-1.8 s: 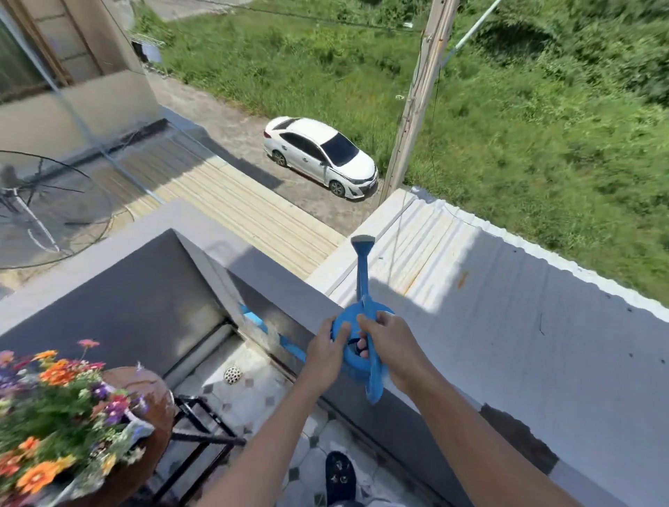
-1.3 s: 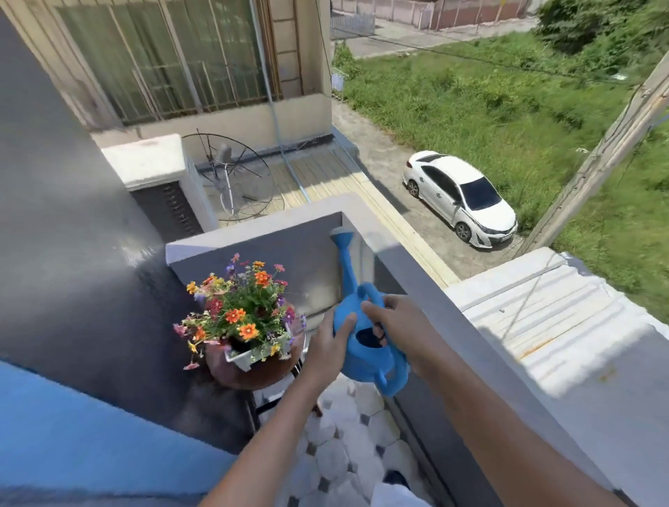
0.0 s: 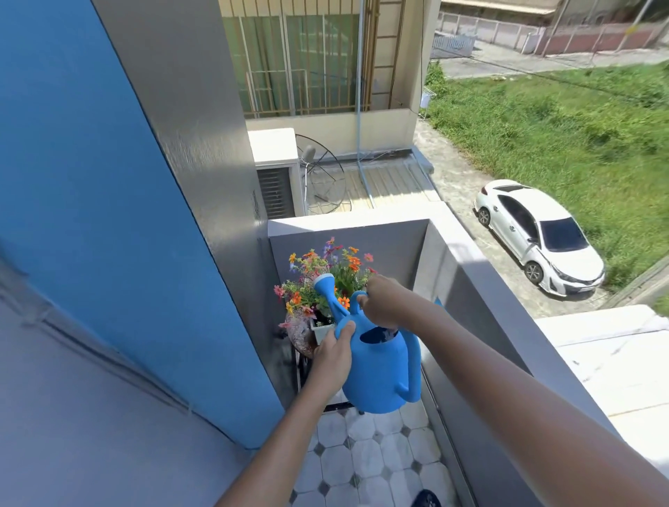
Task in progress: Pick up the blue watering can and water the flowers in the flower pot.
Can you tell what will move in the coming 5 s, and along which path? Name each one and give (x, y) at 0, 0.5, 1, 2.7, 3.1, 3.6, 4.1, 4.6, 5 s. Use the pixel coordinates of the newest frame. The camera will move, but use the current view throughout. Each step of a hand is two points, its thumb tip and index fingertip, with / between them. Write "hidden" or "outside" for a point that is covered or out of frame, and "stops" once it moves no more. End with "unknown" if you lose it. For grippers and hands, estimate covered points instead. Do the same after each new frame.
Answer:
blue watering can: (376, 361) (417, 359) (413, 358) (427, 379) (418, 368) (460, 356) (531, 340) (560, 337) (554, 341)
left hand: (354, 319)/(357, 333) (397, 312)/(403, 335) (386, 309)/(394, 334) (400, 329)/(402, 349) (395, 320)/(395, 345) (458, 317)/(452, 328) (535, 309)/(532, 327) (557, 312)/(551, 327) (559, 313)/(548, 326)
right hand: (368, 295)/(374, 310) (413, 317)/(411, 302) (395, 288)/(403, 296) (416, 309)/(422, 319) (412, 299)/(423, 308) (481, 309)/(483, 322) (574, 315)/(571, 314) (569, 326)/(577, 312) (577, 334)/(570, 326)

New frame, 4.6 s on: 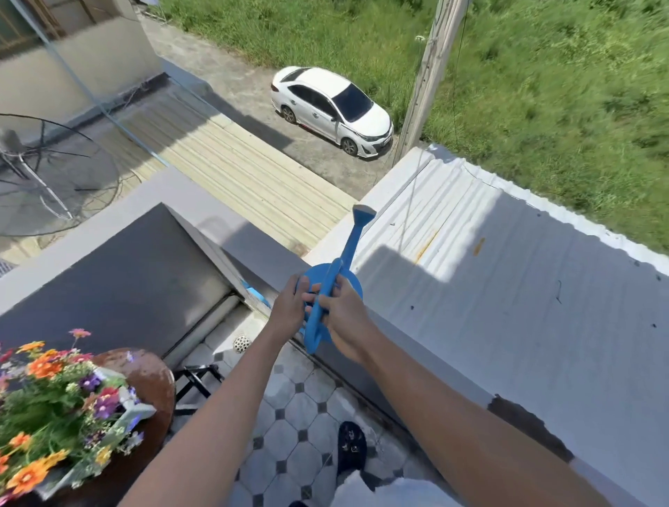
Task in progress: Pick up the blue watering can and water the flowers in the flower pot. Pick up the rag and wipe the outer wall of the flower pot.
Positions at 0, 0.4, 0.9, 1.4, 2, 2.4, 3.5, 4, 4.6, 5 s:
white pot of colorful flowers: (61, 418) (61, 418) (61, 418) (61, 418) (61, 418) (61, 418) (54, 425) (62, 429) (3, 427) outside
brown rag: (531, 425) (531, 425) (531, 425) (533, 450) (495, 447) (372, 432) (174, 394) (160, 367) (50, 373) outside
left hand: (309, 276)/(314, 292) (308, 280)/(312, 290) (330, 261)/(322, 252) (477, 406)/(469, 402) (496, 448)/(494, 453) (347, 437)/(375, 418) (135, 407)/(146, 400) (142, 420)/(137, 407) (26, 456)/(23, 452) outside
right hand: (316, 300)/(317, 277) (326, 304)/(321, 291) (377, 314)/(376, 300) (512, 439)/(502, 414) (508, 450)/(506, 438) (417, 406)/(369, 406) (168, 394)/(170, 387) (158, 367)/(157, 366) (49, 364)/(70, 377) outside

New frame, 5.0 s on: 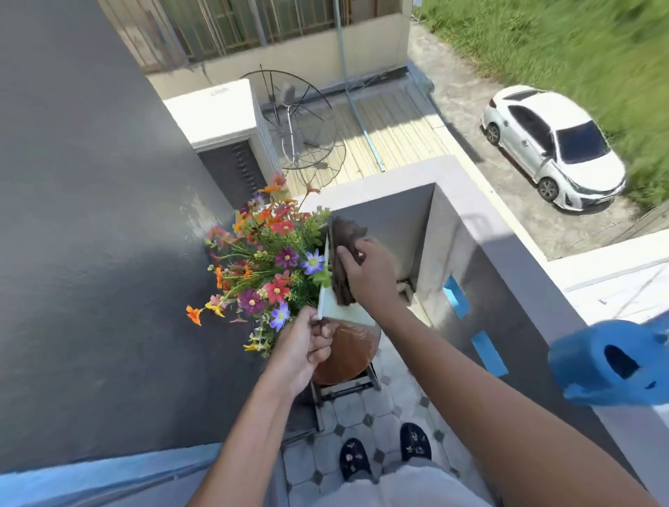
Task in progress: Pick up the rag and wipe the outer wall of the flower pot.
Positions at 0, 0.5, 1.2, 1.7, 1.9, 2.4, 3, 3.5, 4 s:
white pot of colorful flowers: (293, 270) (276, 265) (280, 253) (282, 249) (268, 241) (296, 237) (315, 234) (307, 215) (283, 205)
brown rag: (345, 256) (334, 284) (334, 279) (382, 247) (344, 242) (370, 207) (400, 252) (379, 237) (359, 207)
left hand: (316, 314)/(326, 314) (298, 309)/(307, 316) (305, 308)/(308, 318) (304, 306)/(313, 314) (307, 295)/(313, 307) (313, 298)/(325, 309) (278, 278)/(283, 291) (314, 251)/(343, 281) (311, 274)/(317, 286)
right hand: (344, 248)/(355, 266) (333, 284)/(345, 306) (326, 281)/(328, 299) (382, 242)/(384, 267) (325, 252)/(336, 276) (357, 209)/(366, 240) (383, 232)/(390, 242) (351, 249)/(377, 270) (343, 233)/(345, 254)

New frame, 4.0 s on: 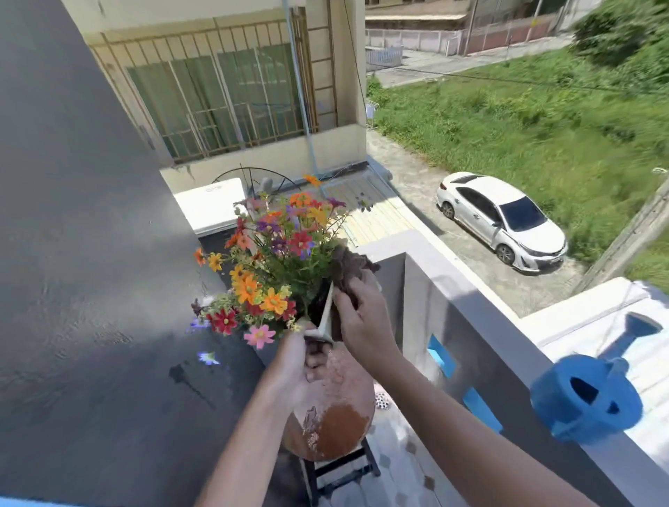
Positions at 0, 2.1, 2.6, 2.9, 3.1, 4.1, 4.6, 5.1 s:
white pot of colorful flowers: (287, 274) (316, 284) (334, 271) (315, 271) (299, 278) (278, 285) (305, 283) (306, 287)
brown rag: (351, 270) (391, 302) (386, 319) (370, 297) (357, 303) (327, 317) (389, 302) (392, 325)
left hand: (315, 330)/(321, 338) (296, 332)/(292, 348) (272, 302)/(289, 326) (320, 301)/(344, 327) (322, 322)/(340, 339) (313, 326)/(325, 333) unknown
right hand: (340, 291)/(344, 307) (367, 275)/(384, 271) (387, 292)/(388, 287) (347, 294)/(364, 305) (339, 308)/(357, 323) (326, 311)/(338, 322) (369, 262)/(370, 276) (365, 283)/(376, 305)

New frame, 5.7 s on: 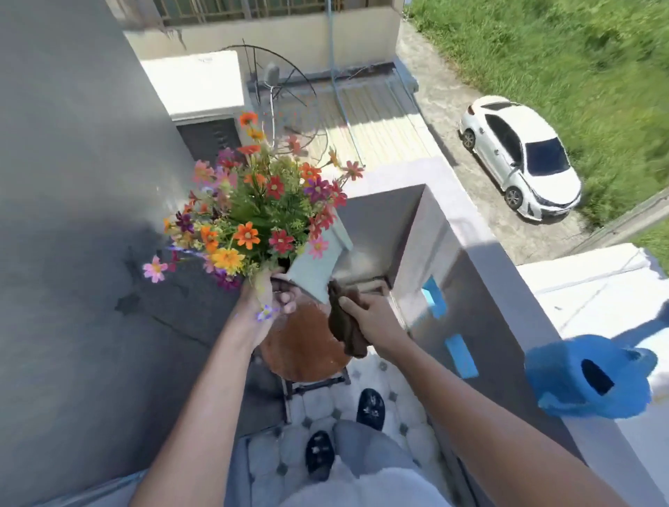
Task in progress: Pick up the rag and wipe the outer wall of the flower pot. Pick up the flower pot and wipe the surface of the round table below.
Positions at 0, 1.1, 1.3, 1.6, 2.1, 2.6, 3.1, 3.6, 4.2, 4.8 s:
white pot of colorful flowers: (270, 217) (230, 212) (227, 208) (225, 205) (226, 205) (224, 210) (234, 218) (241, 225) (248, 230) (234, 219)
brown rag: (346, 319) (323, 283) (311, 312) (273, 371) (299, 311) (276, 279) (286, 379) (298, 322) (347, 291) (325, 299)
left hand: (278, 273)/(287, 277) (250, 240)/(260, 243) (250, 234)/(260, 237) (247, 232)/(257, 231) (248, 229)/(257, 229) (247, 233)/(257, 231) (259, 245)/(270, 243) (267, 256)/(278, 256) (273, 261)/(282, 262) (264, 248)/(272, 247)
right hand: (342, 300)/(348, 320) (337, 286)/(328, 286) (323, 318)/(319, 316) (289, 372)/(271, 369) (308, 311)/(295, 308) (288, 281)/(279, 280) (306, 378)/(285, 370) (305, 326)/(298, 317) (359, 296)/(353, 293) (332, 306)/(320, 302)

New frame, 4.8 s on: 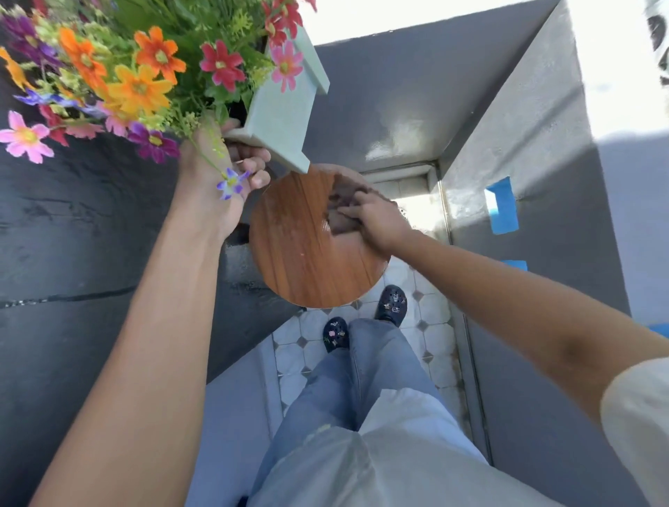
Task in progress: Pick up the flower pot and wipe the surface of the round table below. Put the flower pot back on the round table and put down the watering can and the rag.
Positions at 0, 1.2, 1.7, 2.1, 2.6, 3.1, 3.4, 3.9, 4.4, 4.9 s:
blue watering can: (660, 329) (660, 329) (660, 329) (660, 329) (660, 329) (660, 329) (660, 329) outside outside outside
white pot of colorful flowers: (199, 68) (189, 59) (196, 84) (245, 137) (297, 210) (308, 224) (307, 230) stops
brown rag: (346, 207) (272, 249) (316, 175) (348, 269) (397, 307) (449, 353) outside outside outside outside
left hand: (230, 134)/(246, 134) (210, 114)/(224, 112) (216, 142)/(225, 143) (257, 216)/(271, 217) (347, 294)/(362, 295) (378, 306)/(378, 309) (574, 348)/(544, 320) outside outside outside
right hand: (355, 218)/(339, 210) (287, 263)/(260, 261) (314, 187)/(302, 178) (351, 295)/(333, 278) (407, 325)/(390, 303) (468, 365)/(452, 342) outside outside outside outside

